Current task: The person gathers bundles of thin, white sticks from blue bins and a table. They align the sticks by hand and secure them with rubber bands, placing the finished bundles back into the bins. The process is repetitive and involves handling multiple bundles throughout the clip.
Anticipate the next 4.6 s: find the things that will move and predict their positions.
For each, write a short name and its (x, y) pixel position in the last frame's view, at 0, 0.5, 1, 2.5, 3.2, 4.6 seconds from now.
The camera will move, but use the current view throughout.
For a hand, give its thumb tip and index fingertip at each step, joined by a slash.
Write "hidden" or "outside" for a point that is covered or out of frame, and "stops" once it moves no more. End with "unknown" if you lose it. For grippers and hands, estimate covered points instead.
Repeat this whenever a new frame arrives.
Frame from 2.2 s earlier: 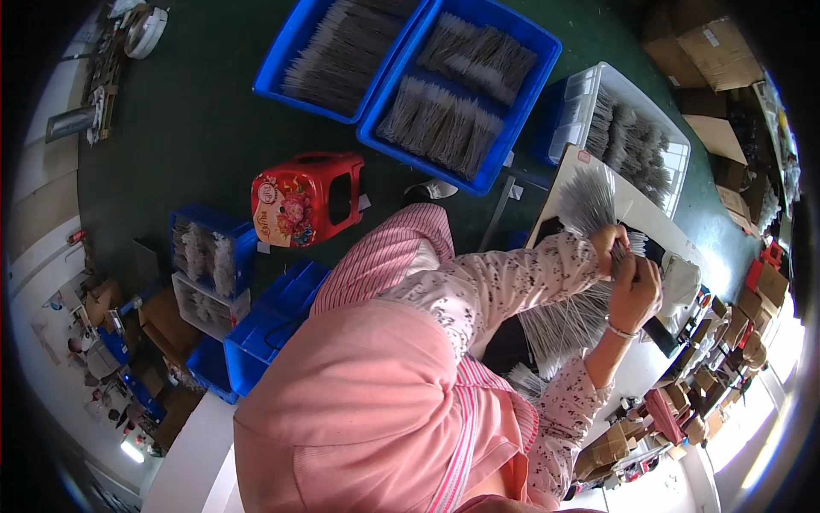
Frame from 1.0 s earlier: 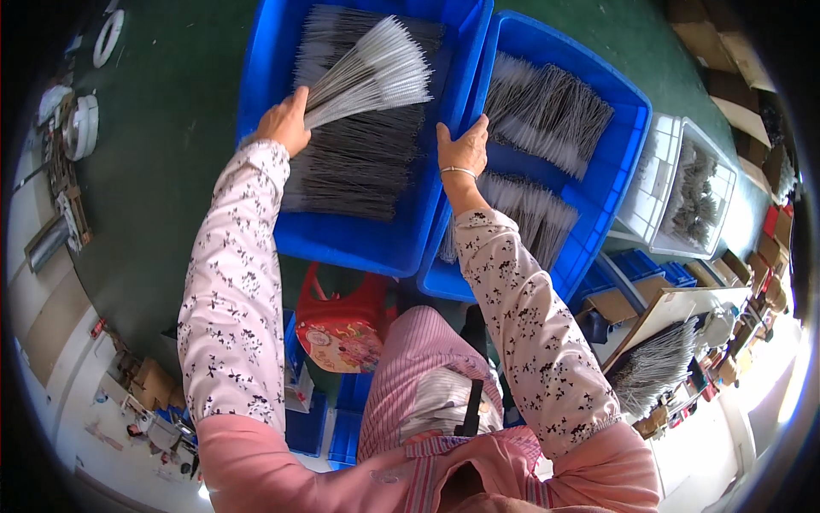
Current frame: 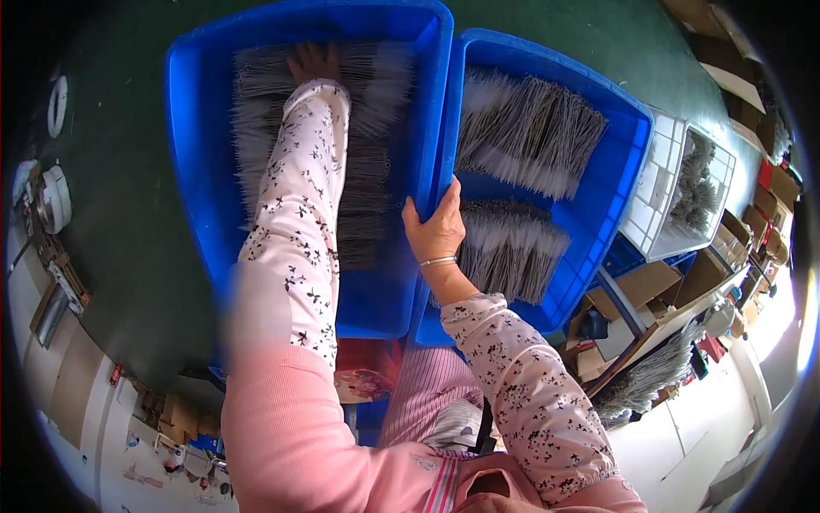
left hand: (339, 85)/(330, 38) (372, 182)/(334, 150) (374, 297)/(359, 268) (636, 359)/(648, 329) (640, 350)/(649, 326) (657, 355)/(654, 347)
right hand: (412, 200)/(459, 177) (414, 198)/(462, 172) (543, 296)/(541, 294) (624, 376)/(617, 373) (627, 378)/(622, 379) (641, 359)/(642, 349)

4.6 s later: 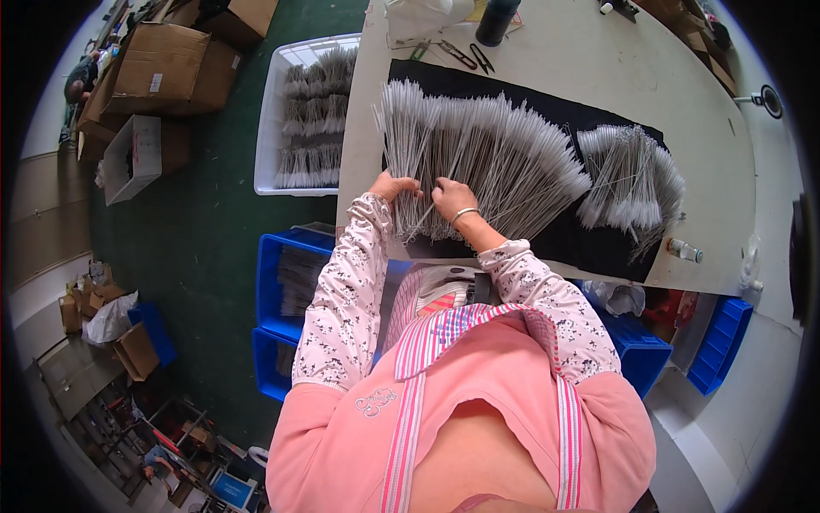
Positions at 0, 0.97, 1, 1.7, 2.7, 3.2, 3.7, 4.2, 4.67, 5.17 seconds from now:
bundle of thin white brush sticks: (405, 156) (393, 143) (392, 142) (400, 143) (396, 141) (391, 140) (387, 130) (366, 156) (364, 226) (333, 244)
left hand: (416, 184)/(416, 181) (404, 165)/(401, 166) (403, 167)/(401, 167) (421, 173)/(420, 170) (405, 163)/(403, 171) (400, 145)/(403, 150) (395, 131)/(401, 138) (373, 172)/(384, 178) (367, 207)/(376, 214) (374, 215)/(385, 212)
right hand: (444, 187)/(441, 179) (424, 159)/(431, 149) (425, 156)/(434, 147) (413, 149)/(410, 155) (404, 144)/(403, 168) (414, 148)/(402, 165) (384, 167)/(388, 169) (398, 182)/(393, 155) (442, 243)/(411, 189) (328, 281)/(302, 238)

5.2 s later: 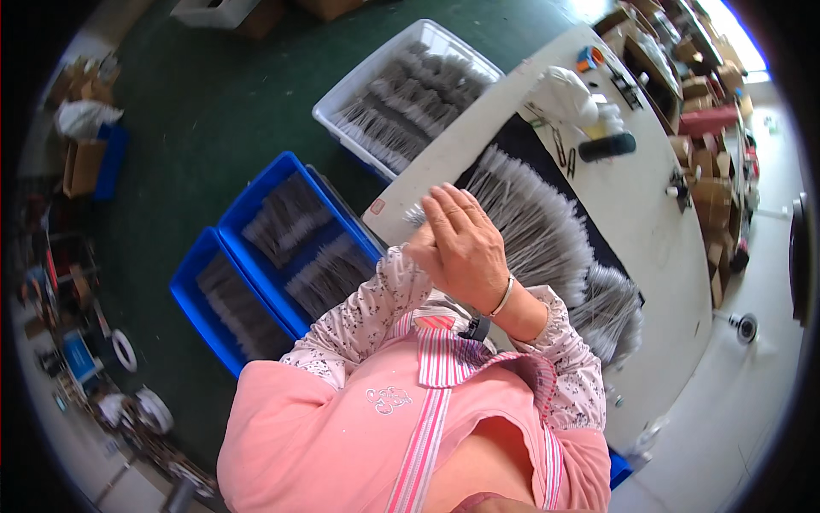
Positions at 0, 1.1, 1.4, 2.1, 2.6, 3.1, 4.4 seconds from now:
bundle of thin white brush sticks: (423, 215) (415, 205) (416, 214) (479, 257) (517, 265) (527, 272) (522, 278)
left hand: (456, 218)/(465, 222) (442, 183)/(454, 183) (447, 222)/(459, 222) (491, 287)/(491, 279) (495, 317)/(498, 281) (497, 318)/(507, 284) (507, 308)/(506, 289)
right hand: (419, 244)/(435, 194) (422, 182)/(435, 191) (423, 233)/(431, 227) (514, 254)/(499, 251) (547, 291)/(523, 273) (546, 293)/(531, 283) (533, 296)/(528, 288)

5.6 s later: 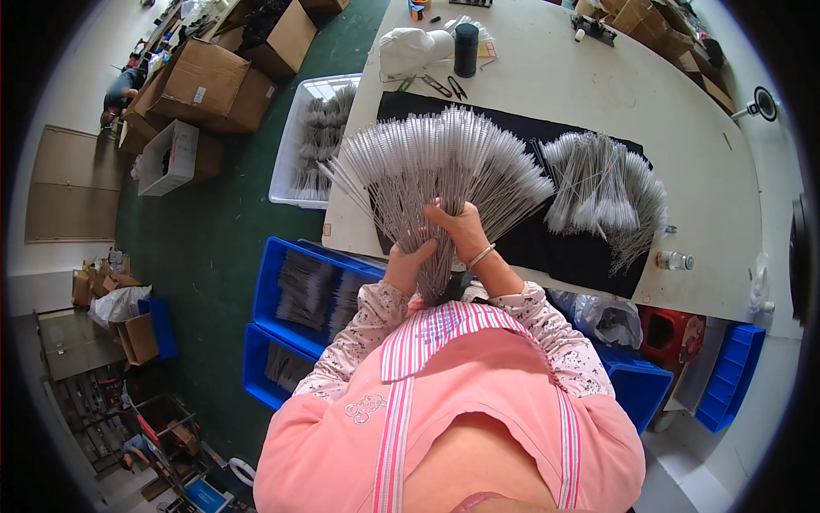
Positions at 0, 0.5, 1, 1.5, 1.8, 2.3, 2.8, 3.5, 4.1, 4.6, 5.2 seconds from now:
bundle of thin white brush sticks: (416, 190) (412, 192) (408, 193) (413, 196) (437, 198) (357, 211) (394, 189) (664, 315) hidden hidden (677, 269)
left hand: (427, 240)/(434, 230) (425, 241)/(427, 229) (428, 243)/(425, 228) (434, 247)/(436, 234) (458, 259)/(467, 245) (415, 272)/(422, 273) (414, 265)/(420, 263) (483, 237)/(481, 241) (485, 268)/(479, 266) (474, 281)/(469, 280) (438, 269)/(432, 265)
right hand: (432, 208)/(427, 208) (453, 189)/(437, 191) (444, 193)/(425, 197) (429, 208)/(418, 208) (455, 227)/(417, 213) (377, 268)/(372, 261) (387, 241)/(382, 232) (657, 304)/(655, 307) (654, 258)/(664, 258) (619, 203)/(626, 200) (662, 286)/(663, 290)

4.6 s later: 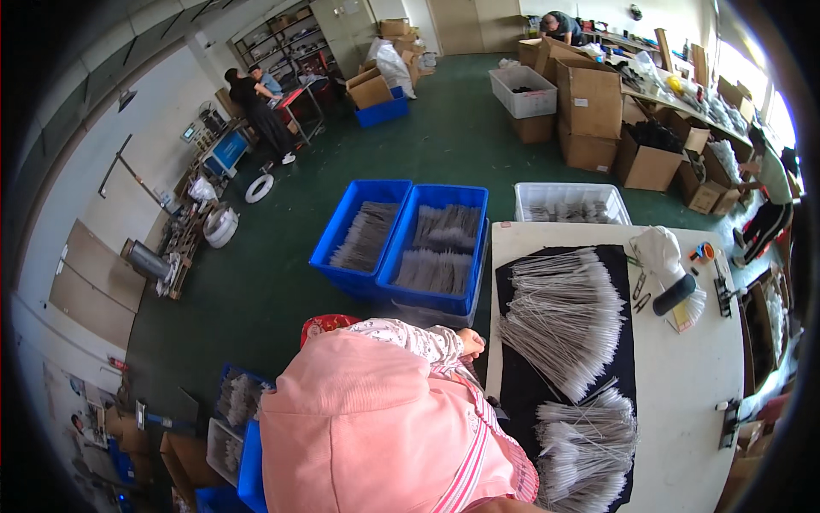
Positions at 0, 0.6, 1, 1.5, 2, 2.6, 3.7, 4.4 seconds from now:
bundle of thin white brush sticks: hidden hidden hidden hidden hidden (570, 285) (566, 272) (572, 315)
left hand: (483, 349)/(482, 346) (490, 316)/(492, 312) (538, 279)/(535, 263) (550, 282)/(551, 265) (555, 280)/(555, 260) (560, 285)/(554, 277) (561, 285)/(562, 285) (552, 308)/(560, 299)
right hand: (566, 495)/(570, 502) outside (509, 434)/(511, 435) (535, 296)/(536, 308) (544, 303)/(540, 311) (540, 308)/(538, 313) (548, 297)/(547, 302) (567, 309)/(554, 303)

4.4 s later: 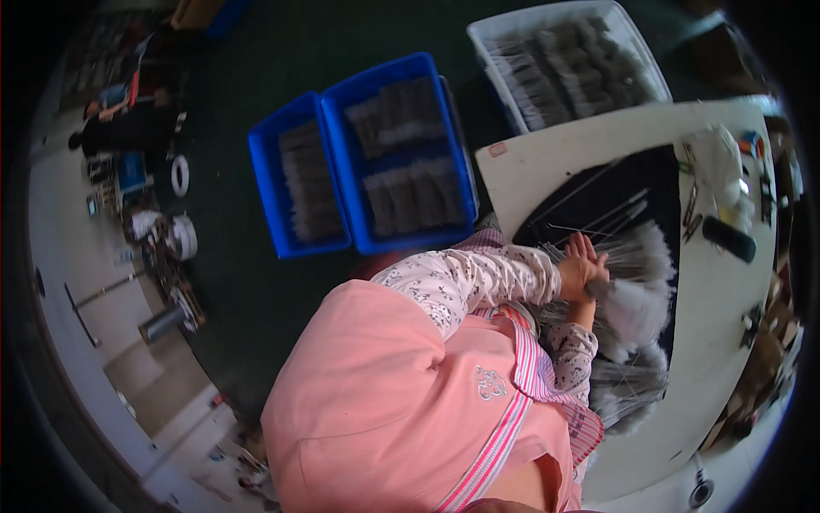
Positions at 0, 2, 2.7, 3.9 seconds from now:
bundle of thin white brush sticks: (618, 305) (539, 194) (524, 208) (632, 250)
left hand: (593, 291)/(602, 271) (597, 217)/(606, 190) (580, 230)/(586, 206) (553, 308)/(605, 279)
right hand: (606, 248)/(588, 233) (565, 182)/(581, 164) (527, 202)/(564, 181) (600, 245)/(613, 242)

